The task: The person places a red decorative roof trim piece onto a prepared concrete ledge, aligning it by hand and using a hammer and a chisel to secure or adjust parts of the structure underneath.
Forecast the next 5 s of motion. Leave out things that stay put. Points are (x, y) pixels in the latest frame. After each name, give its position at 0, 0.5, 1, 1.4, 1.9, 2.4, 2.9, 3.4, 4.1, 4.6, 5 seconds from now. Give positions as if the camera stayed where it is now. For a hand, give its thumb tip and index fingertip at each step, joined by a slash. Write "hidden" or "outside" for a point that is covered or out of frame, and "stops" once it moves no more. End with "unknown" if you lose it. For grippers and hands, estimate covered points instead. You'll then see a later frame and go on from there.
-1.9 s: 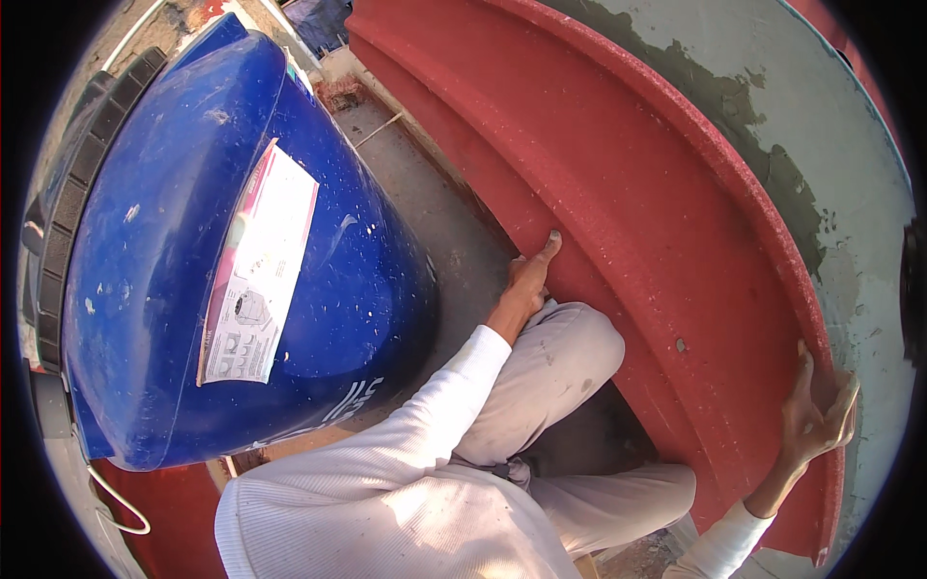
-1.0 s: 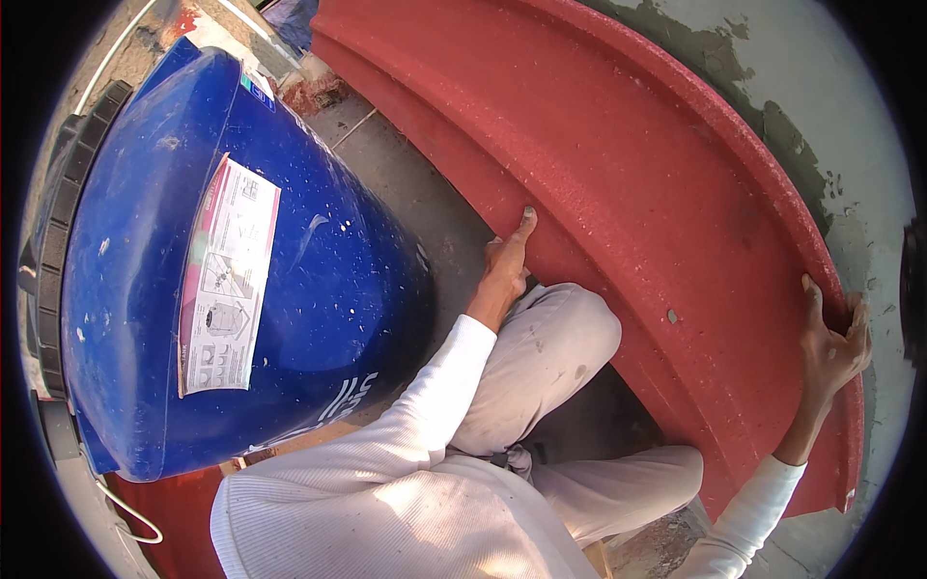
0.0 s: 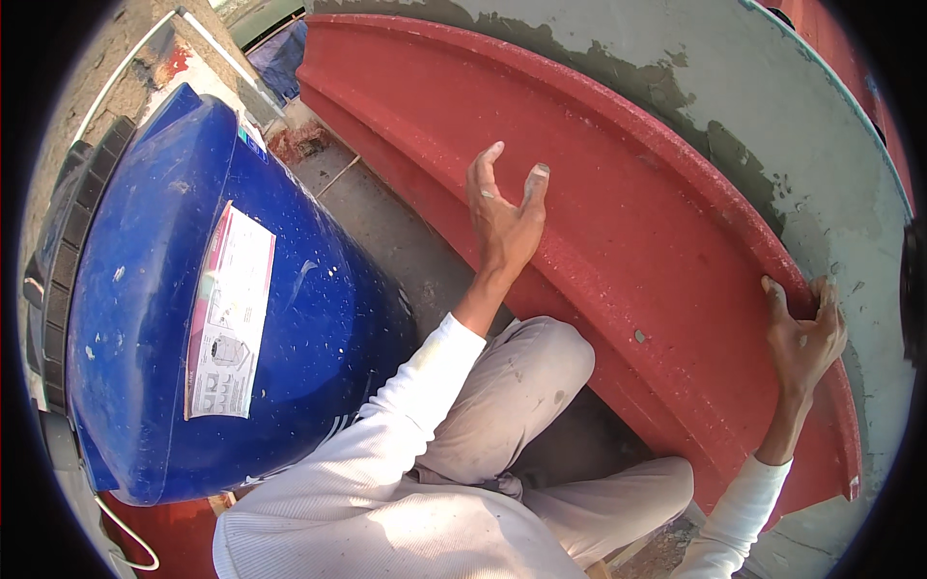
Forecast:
long red molded roof trim: (616, 261) (647, 277) (681, 302) (699, 313) (681, 299) (662, 282) (685, 312) (713, 343) (698, 332) (691, 323) (687, 320)
left hand: (538, 173)/(496, 148) (688, 192)/(699, 141) (681, 170)/(681, 128) (672, 174)/(668, 136) (676, 180)/(662, 147) (685, 177)/(671, 150) (779, 302)/(796, 250) (801, 313)/(793, 289) (797, 312)/(796, 290) (794, 304)/(793, 280) (793, 304)/(790, 274)
right hand: (776, 275)/(812, 276) (773, 274)/(801, 273) (804, 301)/(821, 318) (835, 380)/(845, 394) (820, 381)/(841, 396) (813, 367)/(829, 383) (828, 395)/(844, 403) (847, 414)/(864, 410) (837, 410)/(856, 397) (829, 427)/(850, 419) (830, 421)/(843, 430)

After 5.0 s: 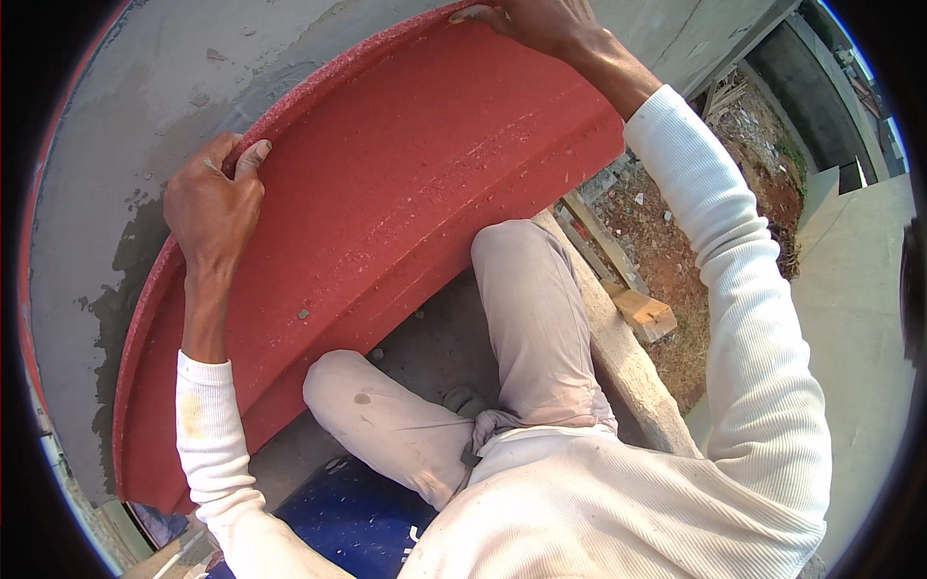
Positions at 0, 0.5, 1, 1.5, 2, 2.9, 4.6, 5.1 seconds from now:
long red molded roof trim: (265, 289) (262, 294) (265, 292) (267, 291) (275, 280) (255, 294) (287, 299) (252, 285)
left hand: (261, 132)/(234, 139) (254, 137)/(225, 143) (260, 135)/(239, 151) (257, 138)/(225, 133) (248, 140)/(223, 136) (257, 147)/(231, 147) (161, 311)/(133, 314) (175, 345)/(162, 340)
right hand: (466, 14)/outside outside outside outside outside outside outside (636, 44)/(650, 20)

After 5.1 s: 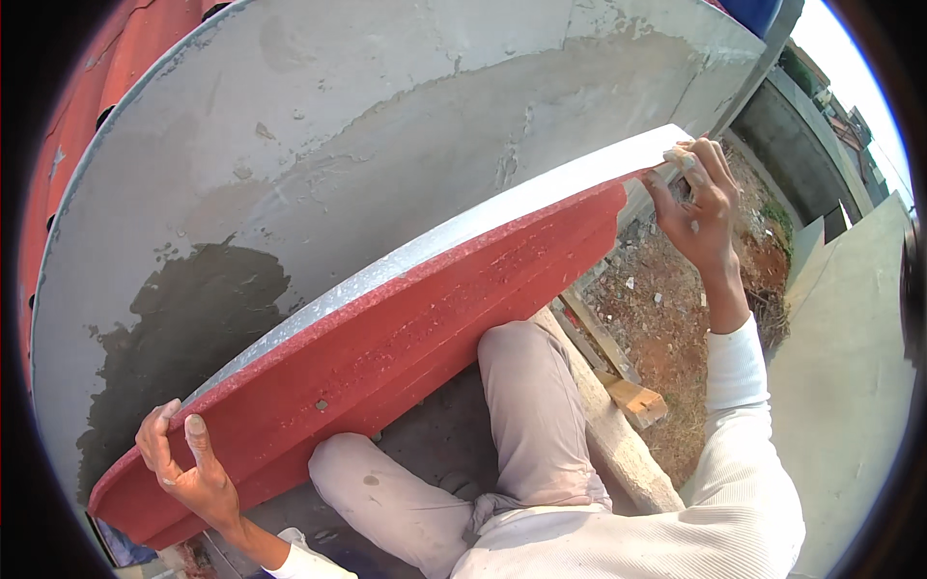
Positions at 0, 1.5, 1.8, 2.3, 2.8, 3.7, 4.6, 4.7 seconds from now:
long red molded roof trim: (304, 388) (284, 379) (268, 381) (281, 373) (287, 373) (277, 348) (290, 361) (286, 366)
left hand: (193, 409)/(178, 400) (208, 306)/(185, 304) (215, 298)/(189, 298) (227, 285)/(198, 284) (217, 295)/(189, 286) (346, 205)/(348, 246) (331, 197)/(334, 234) (329, 199)/(333, 234)
right hand: (654, 168)/(670, 148) (574, 106)/(583, 86) (545, 100)/(552, 88) (554, 92)/(556, 82) (567, 81)/(566, 73) (544, 83)/(544, 73) (479, 132)/(516, 130) (430, 157)/(486, 169)

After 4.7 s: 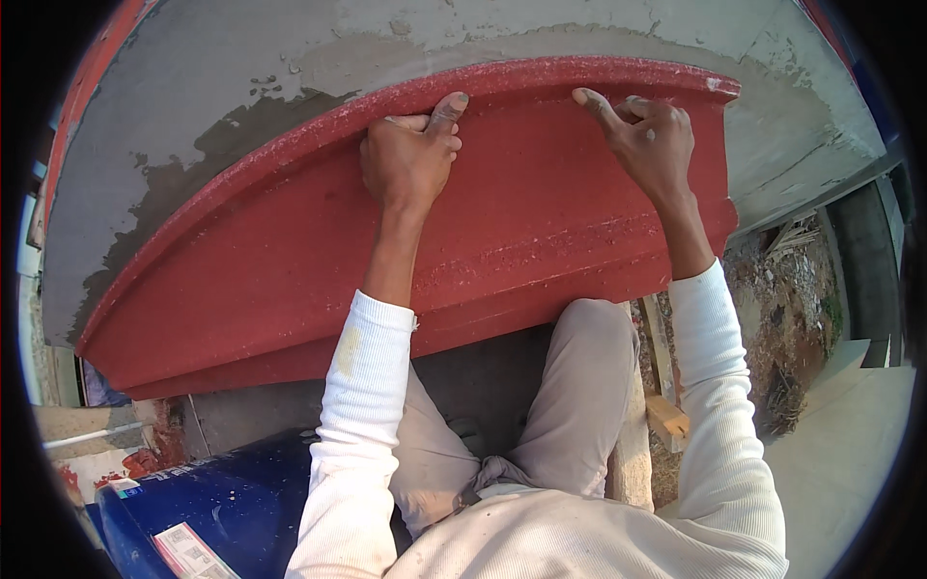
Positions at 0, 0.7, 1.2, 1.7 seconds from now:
long red molded roof trim: (348, 253) (349, 256) (367, 241) (324, 273)
left hand: (464, 92)/(450, 132) (470, 91)/(456, 132) (469, 103)/(452, 137) (299, 163)/(313, 195)
right hand: (584, 93)/(631, 130) (577, 23)/outside (528, 4)/outside (518, 3)/outside

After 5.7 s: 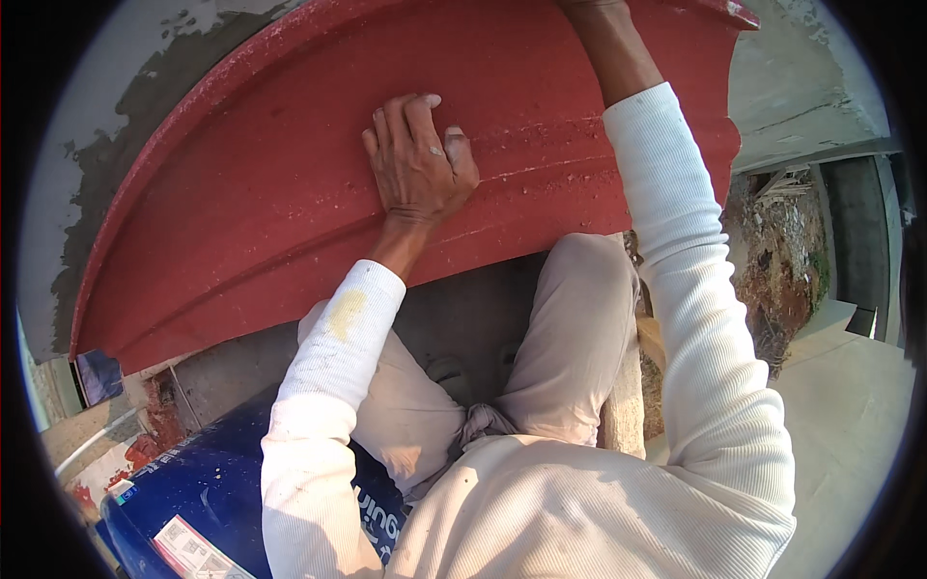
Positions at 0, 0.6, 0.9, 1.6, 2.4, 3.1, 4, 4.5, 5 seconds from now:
long red molded roof trim: (311, 181) (452, 121) (385, 166) (482, 132) (592, 96) (619, 110) (505, 100) (453, 112) (450, 108)
wooden ladder: (649, 330) (649, 330) (649, 330) (622, 252) (621, 254) (676, 254) (703, 238) (699, 247) (675, 322)
left hand: (451, 130)/(436, 96) (464, 134)/(453, 106) (453, 130)/(440, 104) (700, 155)/(705, 121) (733, 182)/(714, 165) (747, 185)/(728, 171) (706, 164)/(697, 153) (635, 166)/(669, 129) (613, 140)/(646, 108)

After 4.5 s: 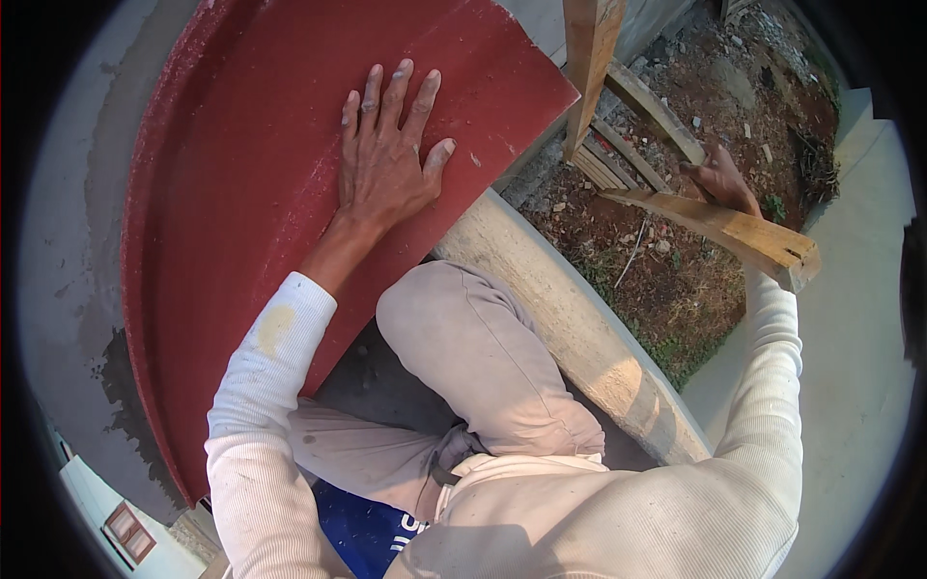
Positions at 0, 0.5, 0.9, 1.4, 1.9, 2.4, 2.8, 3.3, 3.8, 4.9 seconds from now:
long red molded roof trim: (225, 282) (246, 248) (237, 250) (228, 319) (228, 319) (228, 319) (199, 373) (214, 362) (243, 339) (216, 371)
wooden ladder: (637, 138) (661, 235) (598, 232) (595, 253) (602, 238) (590, 235) (609, 278) stops
left hand: (444, 134)/(437, 67) (417, 117)/(412, 61) (408, 117)/(400, 63) (556, 218)/(542, 203) (514, 241)/(505, 243) (419, 223)/(414, 197) (294, 259)/(271, 251) (302, 237)/(280, 232) (218, 379)/(209, 376) (243, 434)/(248, 437)
right hand: (684, 163)/(689, 149) (676, 269)/(682, 250) (623, 287)/(640, 268) (626, 269)/(648, 273) (622, 281)/(648, 285) (626, 276)/(638, 284) (600, 171)/(635, 146) (341, 195)/(342, 147) (363, 165)/(359, 127) (348, 192)/(356, 147)

